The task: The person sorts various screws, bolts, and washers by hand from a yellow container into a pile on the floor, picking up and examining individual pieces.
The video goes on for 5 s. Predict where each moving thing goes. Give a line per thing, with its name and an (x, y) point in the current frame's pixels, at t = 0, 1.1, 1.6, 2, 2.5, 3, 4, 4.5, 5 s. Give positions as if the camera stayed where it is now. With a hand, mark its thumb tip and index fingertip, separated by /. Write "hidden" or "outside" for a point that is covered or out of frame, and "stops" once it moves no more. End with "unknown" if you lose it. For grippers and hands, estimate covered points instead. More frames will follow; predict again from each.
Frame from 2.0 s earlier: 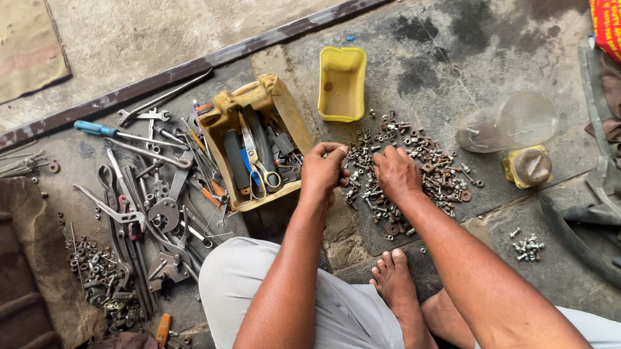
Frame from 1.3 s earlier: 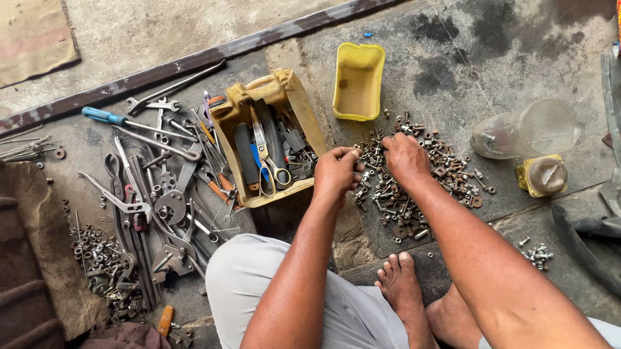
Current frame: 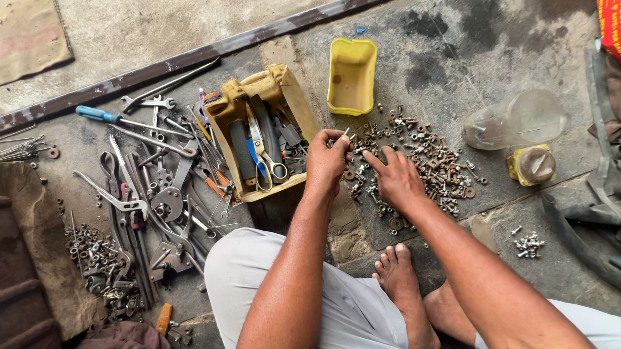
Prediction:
small silver bolt: (345, 134) (356, 144) (353, 135) (352, 133) (368, 142) (393, 170) (416, 191) hidden hidden
small metal nut: hidden hidden hidden hidden (375, 141) (399, 171) (419, 190) hidden hidden
left hand: (346, 137)/(346, 137) (356, 149)/(354, 149) (352, 137)/(353, 136) (352, 136)/(352, 134) (365, 144)/(366, 146) (386, 169)/(387, 175) (417, 203)/(412, 208) (408, 204)/(407, 204) (378, 162)/(373, 156)
right hand: (387, 173)/(367, 153) (379, 139)/(375, 131) (359, 146)/(362, 133) (371, 159)/(376, 154) (379, 146)/(378, 137) (401, 174)/(399, 166) (423, 194)/(415, 181) (438, 192)/(427, 188) (526, 236)/(532, 228)

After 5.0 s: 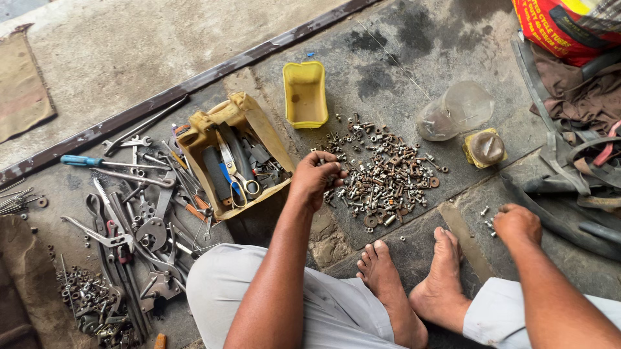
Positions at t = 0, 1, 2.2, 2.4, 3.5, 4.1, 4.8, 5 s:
left hand: (338, 164)/(334, 159) (330, 163)/(330, 162) (340, 165)/(339, 169) (346, 169)/(343, 173) stops
right hand: (498, 216)/(502, 208) (358, 203)/(355, 180) (405, 208)/(418, 188) (417, 206)/(423, 192) (436, 190)/(427, 183) (410, 216)/(390, 204) (410, 209)/(393, 198) (413, 200)/(394, 183)

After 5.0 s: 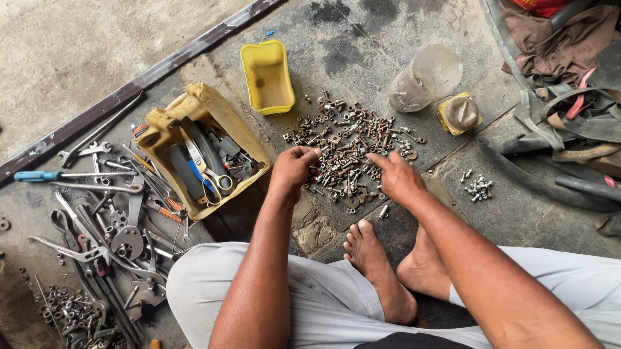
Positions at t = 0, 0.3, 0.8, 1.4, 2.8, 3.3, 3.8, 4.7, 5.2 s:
small silver bolt: hidden hidden hidden hidden hidden hidden (314, 145) (322, 152) (334, 154)
left hand: (320, 150)/(318, 156) (320, 149)/(316, 155) (320, 149)/(317, 155) (332, 171)/(335, 170) (354, 179)/(350, 179) (329, 160)/(332, 159) (317, 146)/(317, 146) (322, 151)/(321, 157) (331, 149)/(328, 156)
right hand: (391, 172)/(371, 158) (393, 182)/(375, 166) (375, 186)/(373, 175) (372, 170)/(374, 163) (358, 173)/(358, 167) (398, 162)/(399, 155) (404, 172)/(398, 164) (358, 181)/(361, 177) (347, 159)/(344, 153)

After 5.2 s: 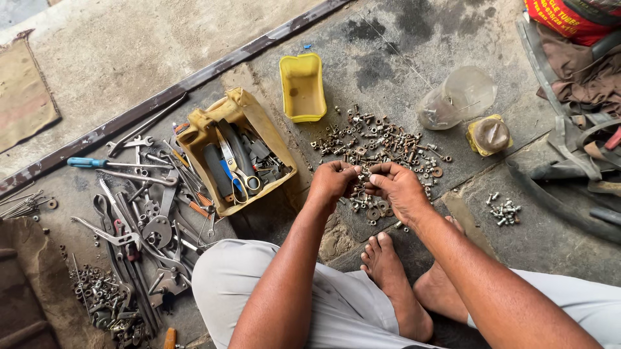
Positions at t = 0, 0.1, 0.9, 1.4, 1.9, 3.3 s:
small silver bolt: (361, 172) (361, 172) (376, 170) (381, 172) (383, 175) hidden
small metal nut: (369, 175) (368, 175) (379, 168) (385, 171) (387, 174) hidden
left hand: (358, 166)/(355, 173) (359, 167)/(355, 175) (372, 173)/(370, 171) (377, 175)/(374, 173) (377, 177)/(376, 173) (347, 157)/(342, 159)
right hand: (374, 177)/(371, 171) (373, 176)/(371, 170) (382, 166)/(376, 159) (389, 160)/(381, 151) (388, 162)/(378, 157) (372, 211)/(370, 198)

